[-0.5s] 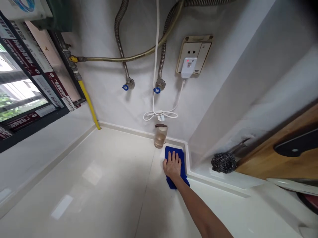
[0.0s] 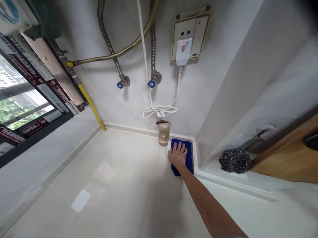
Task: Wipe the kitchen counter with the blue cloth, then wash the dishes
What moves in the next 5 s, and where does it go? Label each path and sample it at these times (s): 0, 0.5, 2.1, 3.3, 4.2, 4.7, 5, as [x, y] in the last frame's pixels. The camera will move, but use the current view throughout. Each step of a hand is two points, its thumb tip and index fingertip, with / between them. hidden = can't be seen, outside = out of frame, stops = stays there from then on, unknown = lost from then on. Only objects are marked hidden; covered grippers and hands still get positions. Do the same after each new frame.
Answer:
blue cloth: [182, 156] [180, 187] outside outside outside outside outside
right hand: [172, 150]/[176, 143] [165, 182]/[167, 168] outside outside outside outside outside

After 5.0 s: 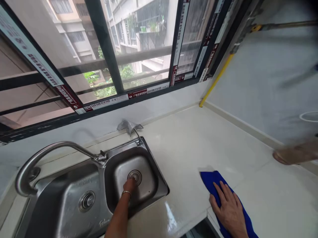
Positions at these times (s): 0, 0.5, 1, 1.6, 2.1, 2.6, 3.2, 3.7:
blue cloth: [228, 204] [228, 206] [227, 204] [228, 205] [229, 205] [228, 204] [227, 204] [256, 230]
round metal sink strainer: [134, 177] [135, 177] [136, 176] [126, 172] [131, 175] [136, 175] [136, 174] [141, 177]
left hand: [137, 183]/[135, 180] [138, 177]/[136, 175] [137, 178]/[135, 173] [128, 173]/[124, 172] [132, 177]/[129, 175] [138, 176]/[136, 175] [138, 175]/[137, 173] [163, 161]/[162, 165]
right hand: [213, 198]/[215, 184] [213, 196]/[215, 183] [213, 195]/[215, 182] [214, 196]/[216, 183] [214, 196]/[217, 183] [214, 195]/[216, 182] [214, 194]/[215, 181] [236, 212]/[240, 198]

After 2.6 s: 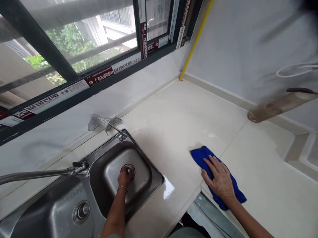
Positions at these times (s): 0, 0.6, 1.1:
blue cloth: [217, 177] [216, 176] [241, 190]
round metal sink strainer: [128, 172] [128, 171] [131, 179]
left hand: [130, 172]/[127, 171] [129, 171]/[128, 169] [151, 154]/[151, 158]
right hand: [205, 171]/[205, 159] [204, 170]/[204, 157] [223, 180]/[226, 166]

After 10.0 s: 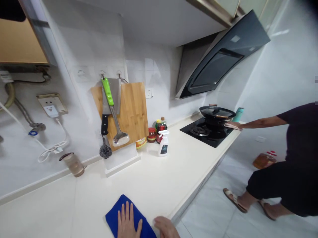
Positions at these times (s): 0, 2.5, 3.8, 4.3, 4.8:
blue cloth: [129, 219] [152, 157] outside outside outside
left hand: [137, 219]/[131, 204] [156, 154]/[154, 150] outside/[97, 230] outside outside/[116, 230]
right hand: [162, 232]/[154, 225] [171, 188]/[168, 183] [172, 197]/[169, 190] [166, 202]/[167, 191] [167, 202]/[167, 191]

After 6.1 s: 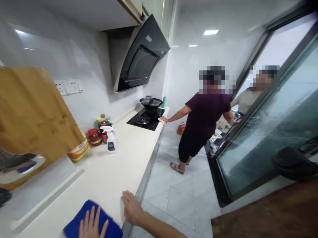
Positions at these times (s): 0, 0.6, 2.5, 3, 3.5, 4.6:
blue cloth: [92, 223] outside outside outside outside hidden
left hand: [106, 218]/[99, 205] outside outside/[1, 232] [4, 235]/[1, 226] outside unknown
right hand: [124, 213]/[121, 198] [121, 219]/[117, 210] unknown

